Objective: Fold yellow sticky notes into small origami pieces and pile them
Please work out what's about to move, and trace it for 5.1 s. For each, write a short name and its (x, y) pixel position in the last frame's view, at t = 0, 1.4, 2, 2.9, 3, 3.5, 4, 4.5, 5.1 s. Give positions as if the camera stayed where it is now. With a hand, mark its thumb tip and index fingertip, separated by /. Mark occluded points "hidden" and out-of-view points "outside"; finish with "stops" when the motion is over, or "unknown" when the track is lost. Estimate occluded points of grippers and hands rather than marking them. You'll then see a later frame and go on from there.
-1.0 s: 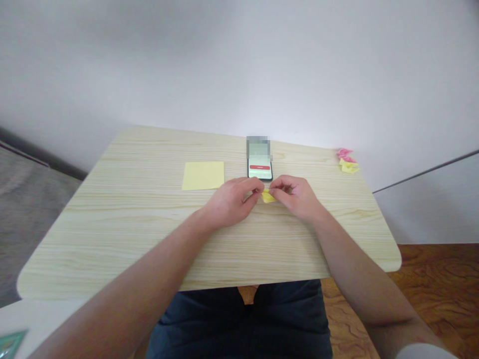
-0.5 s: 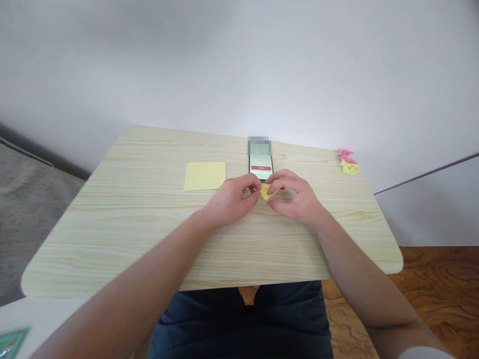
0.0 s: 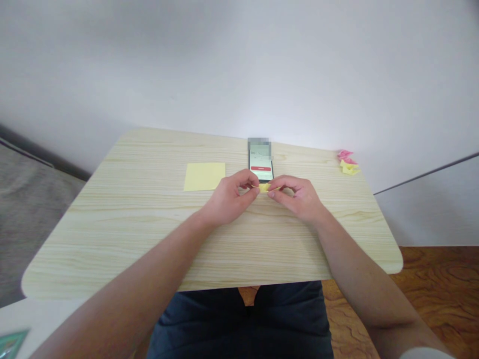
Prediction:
left hand: (259, 190)/(260, 190) (267, 190)/(263, 193) (266, 188)/(261, 194) (265, 189)/(261, 195) (265, 189)/(262, 195) (265, 190)/(260, 198) (264, 186)/(259, 191) (258, 181)/(255, 180) (255, 178)/(253, 179)
right hand: (270, 194)/(270, 191) (270, 190)/(272, 176) (270, 189)/(271, 192) (268, 191)/(269, 197) (267, 193)/(268, 199) (266, 196)/(267, 198) (274, 185)/(272, 190) (274, 183)/(274, 184) (277, 183)/(277, 183)

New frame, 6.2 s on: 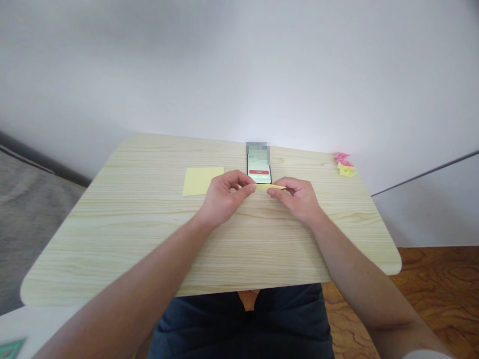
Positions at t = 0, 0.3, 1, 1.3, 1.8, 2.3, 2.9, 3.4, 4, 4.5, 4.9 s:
small yellow origami piece: (266, 186) (265, 188) (262, 188) (262, 190) (264, 189) (264, 188) (267, 191) (264, 194) (262, 200) stops
left hand: (258, 187)/(254, 187) (260, 191)/(260, 193) (260, 190)/(259, 192) (260, 192)/(256, 196) (262, 194)/(258, 195) (257, 190)/(254, 194) (259, 193)/(257, 193) (255, 192)/(254, 195) (254, 202)/(257, 200) stops
right hand: (270, 191)/(271, 194) (269, 193)/(269, 197) (268, 195)/(266, 193) (267, 195)/(266, 196) (267, 194)/(267, 195) (268, 193)/(269, 194) (268, 194)/(268, 195) (268, 196)/(267, 191) (271, 202)/(267, 200) stops

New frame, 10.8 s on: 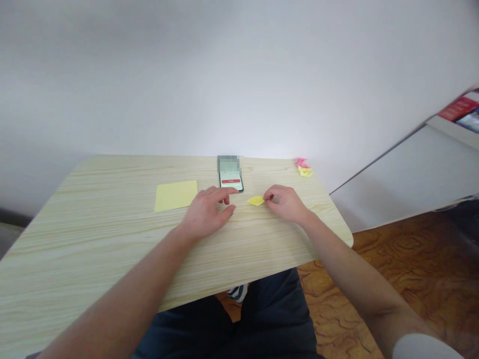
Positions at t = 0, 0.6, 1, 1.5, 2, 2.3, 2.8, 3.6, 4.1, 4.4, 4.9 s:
small yellow origami piece: (256, 201) (309, 179) stops
yellow sticky note sheet: (177, 195) (177, 195) (177, 195) (177, 195) (177, 195) (177, 195) (177, 195) (194, 193) (211, 189) (231, 214) (236, 230)
left hand: (233, 206)/(237, 194) (233, 207)/(236, 203) (234, 207)/(236, 203) (233, 206)/(235, 203) (233, 206)/(235, 202) (233, 206)/(236, 203) (207, 199)/(206, 184) (188, 199)/(188, 196) (194, 200)/(197, 199) (217, 228)/(220, 228) (228, 250)/(231, 240)
right hand: (270, 202)/(265, 202) (316, 181)/(313, 180) (316, 180)/(314, 178) (319, 181)/(317, 178) (311, 183)/(308, 177) (302, 183)/(298, 177) (233, 206)/(228, 205) (226, 210)/(221, 209) (229, 204)/(222, 196) (233, 218)/(224, 214) (247, 235)/(242, 238)

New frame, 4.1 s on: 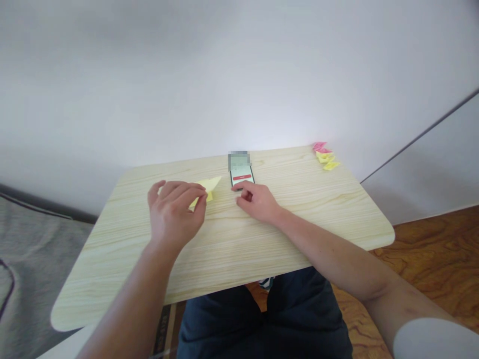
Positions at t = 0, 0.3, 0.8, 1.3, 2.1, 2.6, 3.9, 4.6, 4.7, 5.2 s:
yellow sticky note sheet: (205, 187) (224, 212) (229, 229) (223, 235) (223, 236) (231, 243) (202, 232) (211, 238) stops
left hand: (204, 198)/(206, 197) (228, 224)/(231, 224) (240, 245)/(243, 236) (234, 245)/(240, 243) (232, 244)/(237, 241) (244, 263)/(252, 260) (232, 230)/(232, 224) (236, 233)/(234, 230) (236, 233)/(234, 229) (233, 234)/(238, 227)
right hand: (240, 200)/(232, 192) (244, 214)/(234, 210) (259, 230)/(254, 233) (262, 234)/(254, 230) (266, 234)/(259, 232) (272, 243)/(262, 245) (257, 226)/(259, 228) (254, 227)/(255, 226) (253, 227)/(255, 228) (255, 230)/(253, 225)

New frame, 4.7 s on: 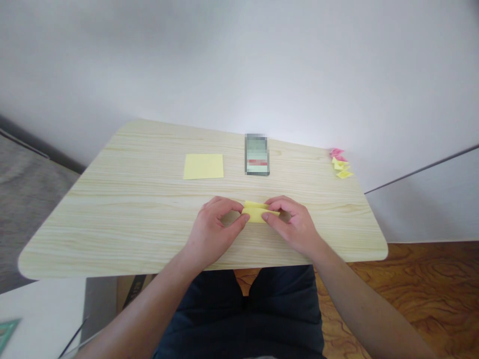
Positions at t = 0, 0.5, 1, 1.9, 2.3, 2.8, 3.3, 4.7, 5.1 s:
yellow sticky note sheet: (259, 212) (258, 212) (263, 202) (262, 206) (260, 214) (257, 215) (255, 215) stops
left hand: (246, 216)/(244, 212) (244, 217)/(250, 210) (235, 214)/(245, 204) (251, 215)/(255, 217) (246, 226)/(250, 226) (236, 226)/(244, 219) (233, 228)/(242, 218) (236, 238)/(249, 221) (236, 238)/(249, 222)
right hand: (266, 215)/(267, 216) (266, 218)/(265, 212) (267, 234)/(274, 197) (286, 217)/(281, 206) (278, 225)/(274, 223) (268, 211)/(266, 211) (264, 208)/(262, 209) stops

